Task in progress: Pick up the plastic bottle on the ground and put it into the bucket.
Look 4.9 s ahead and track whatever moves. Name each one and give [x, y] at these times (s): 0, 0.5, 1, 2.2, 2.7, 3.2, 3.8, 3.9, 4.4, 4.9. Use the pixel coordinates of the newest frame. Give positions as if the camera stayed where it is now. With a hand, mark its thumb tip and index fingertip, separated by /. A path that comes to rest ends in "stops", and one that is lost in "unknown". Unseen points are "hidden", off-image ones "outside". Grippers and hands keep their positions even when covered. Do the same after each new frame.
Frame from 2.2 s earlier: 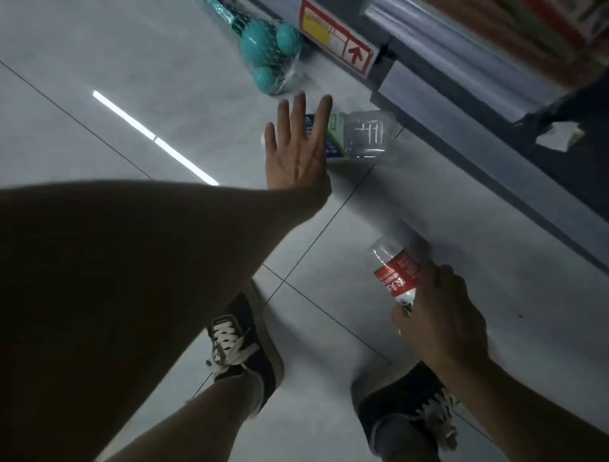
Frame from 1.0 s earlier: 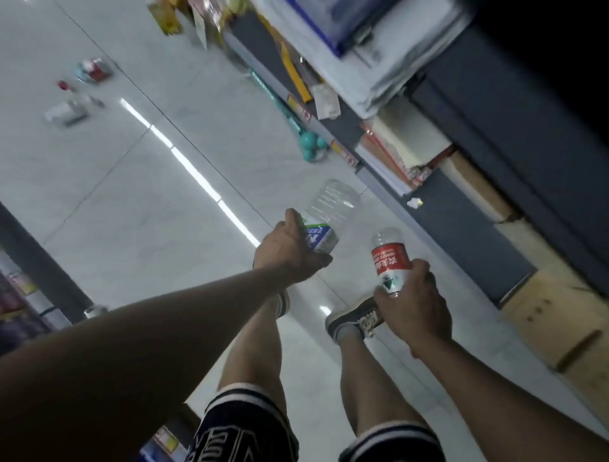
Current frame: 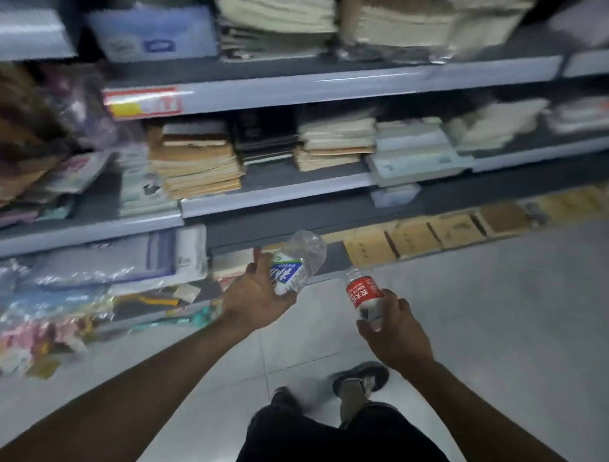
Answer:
wide clear bottle with blue, green and white label: [291, 267] [517, 297] outside outside outside outside outside outside outside outside
clear bottle with red and white label: [366, 297] [601, 390] outside outside outside outside outside outside outside outside
left hand: [296, 288]/[269, 252] [518, 324]/[498, 279] outside outside outside outside outside outside outside outside
right hand: [358, 320]/[383, 292] [585, 413]/outside outside outside outside outside outside outside outside outside

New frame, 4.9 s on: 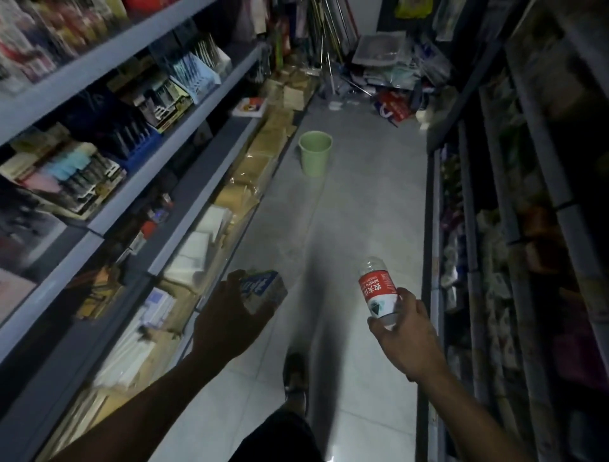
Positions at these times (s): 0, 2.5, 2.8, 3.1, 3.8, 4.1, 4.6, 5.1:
wide clear bottle with blue, green and white label: [265, 284] [347, 45] [339, 45] [322, 67] [314, 131] [311, 137] stops
clear bottle with red and white label: [380, 292] [401, 59] [390, 55] [365, 65] [323, 123] [318, 131] stops
left hand: [278, 301]/[244, 270] [356, 39]/[341, 36] [349, 37]/[331, 38] [329, 58]/[317, 60] [314, 120]/[310, 129] [313, 130]/[310, 134] [319, 105]/[315, 108] [319, 67]/[312, 73]
right hand: [370, 318]/[397, 291] [395, 64]/[409, 60] [389, 59]/[397, 54] [364, 64]/[369, 66] [323, 119]/[329, 127] [322, 130]/[325, 134] [332, 99]/[331, 104] [331, 60]/[327, 67]

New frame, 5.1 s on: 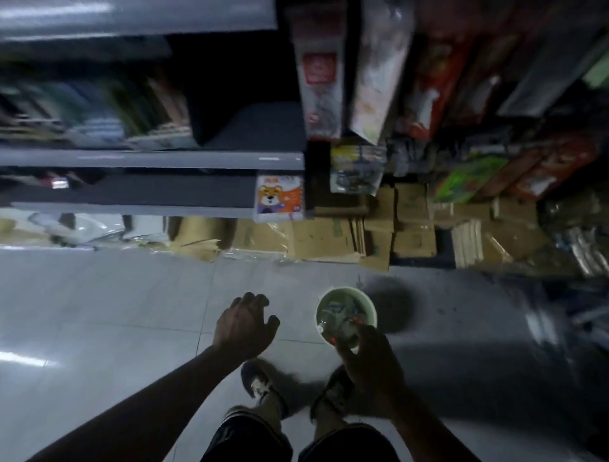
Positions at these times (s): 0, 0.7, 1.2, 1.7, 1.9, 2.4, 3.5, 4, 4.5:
left hand: [277, 312]/[269, 298] outside outside outside outside outside outside outside outside
right hand: [334, 337]/[347, 325] [40, 457]/[75, 399] outside outside outside outside outside outside outside

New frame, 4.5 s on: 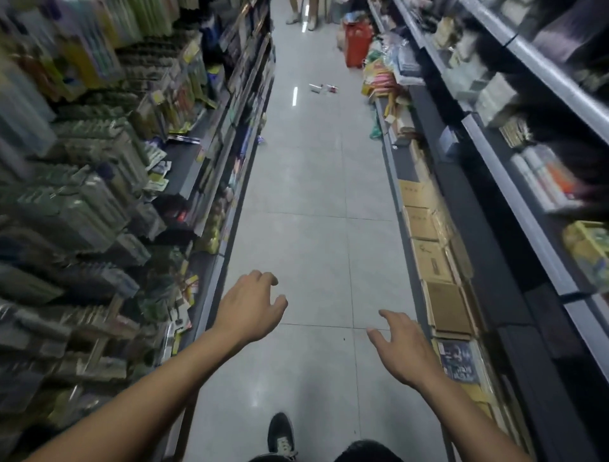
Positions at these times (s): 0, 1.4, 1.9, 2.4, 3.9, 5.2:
left hand: [281, 290]/[274, 276] [304, 106]/[298, 107] [305, 68]/[301, 70] [322, 43]/[318, 46] [305, 12]/[301, 16] [277, 83]/[272, 88]
right hand: [371, 324]/[381, 307] [349, 109]/[353, 110] [344, 84]/[349, 88] [355, 58]/[358, 62] [334, 16]/[336, 21] [286, 75]/[283, 78]

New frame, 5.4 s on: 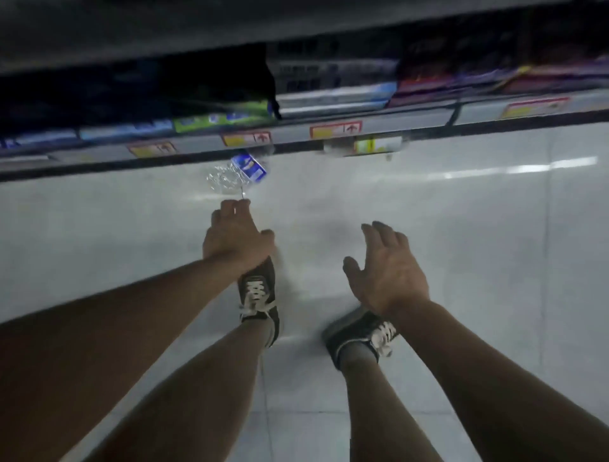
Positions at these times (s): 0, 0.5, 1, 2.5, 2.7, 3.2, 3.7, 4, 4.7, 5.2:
clear bottle with blue label and white cap: [242, 171] [242, 171] [262, 191] hidden hidden hidden hidden hidden hidden hidden
clear bottle with green and yellow label: [367, 146] [367, 146] [356, 189] hidden hidden hidden hidden hidden hidden hidden
left hand: [266, 229]/[246, 199] [266, 190]/[243, 157] [277, 207]/[260, 178] unknown
right hand: [348, 255]/[368, 222] [352, 177]/[364, 141] [357, 205]/[365, 179] unknown

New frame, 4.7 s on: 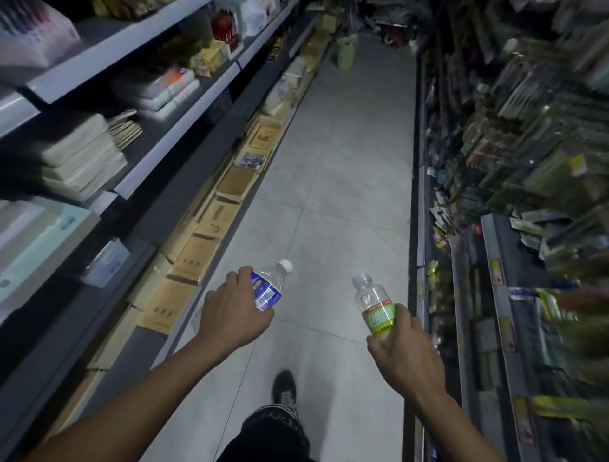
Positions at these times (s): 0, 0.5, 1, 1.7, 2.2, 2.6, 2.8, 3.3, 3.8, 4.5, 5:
clear bottle with blue label and white cap: [249, 295] [294, 196] [335, 135] [313, 79] [333, 44] [361, 31] [367, 24] [358, 13] outside outside outside
clear bottle with green and yellow label: [381, 319] [395, 245] [410, 166] [380, 88] [387, 60] [406, 50] [412, 39] [403, 18] [402, 4] outside outside
left hand: [274, 308]/[253, 270] [310, 208]/[299, 180] [348, 144]/[339, 123] [325, 86]/[313, 72] [340, 50]/[335, 39] [367, 36]/[363, 27] [374, 30]/[369, 21] [364, 18]/[358, 7] [369, 0]/outside outside outside
right hand: [370, 335]/[395, 310] [384, 255]/[409, 240] [400, 172]/[420, 163] [375, 94]/[388, 85] [381, 63]/[395, 58] [401, 52]/[414, 49] [406, 41]/[418, 38] [399, 21]/[408, 16] [398, 6]/[407, 2] outside outside

